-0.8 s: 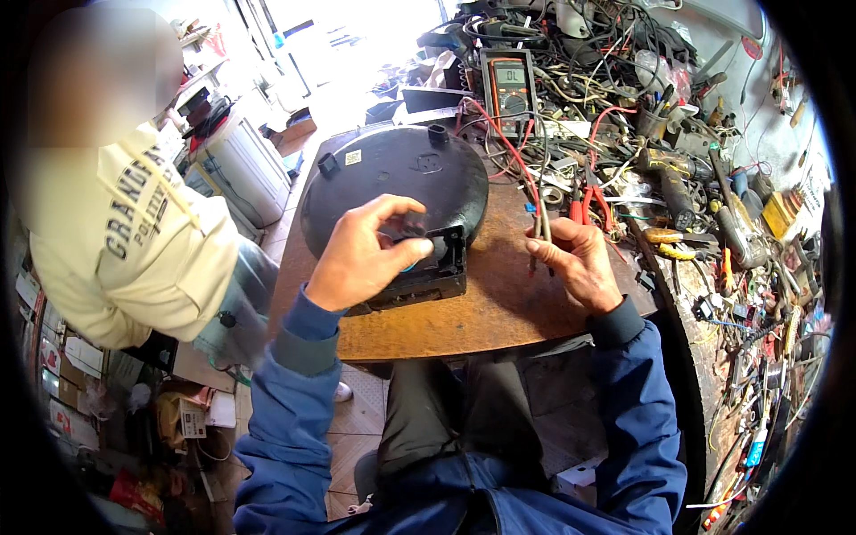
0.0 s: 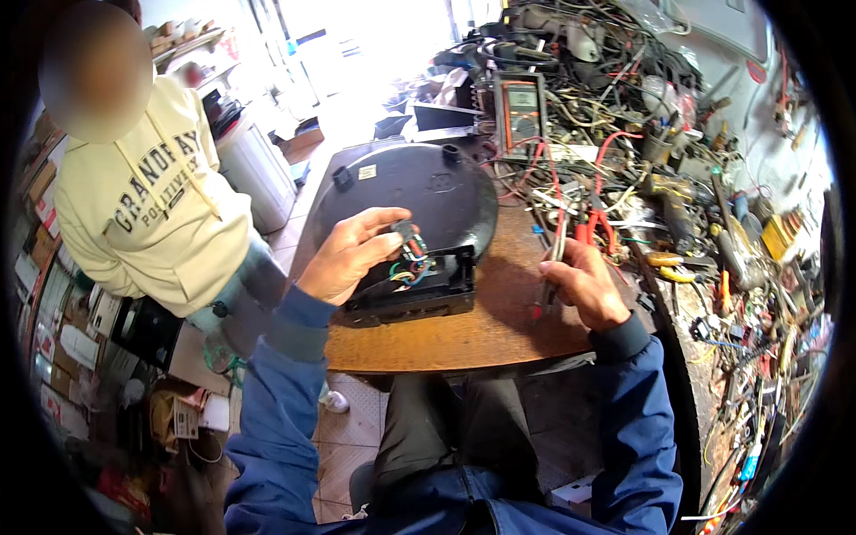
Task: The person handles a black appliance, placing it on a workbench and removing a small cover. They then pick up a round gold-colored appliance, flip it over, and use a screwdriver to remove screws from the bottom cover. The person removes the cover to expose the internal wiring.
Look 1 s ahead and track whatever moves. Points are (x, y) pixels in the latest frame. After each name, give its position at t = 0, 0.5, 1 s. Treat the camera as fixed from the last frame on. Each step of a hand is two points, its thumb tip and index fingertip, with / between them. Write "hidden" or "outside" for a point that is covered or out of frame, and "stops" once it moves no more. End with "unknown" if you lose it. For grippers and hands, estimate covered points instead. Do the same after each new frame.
pair of multimeter test probes: (558, 249) (564, 242) (548, 234)
small wired switch component: (409, 239) (404, 239) (392, 249)
right hand: (542, 266)/(540, 265) (540, 246)/(547, 264) (523, 241)/(550, 258)

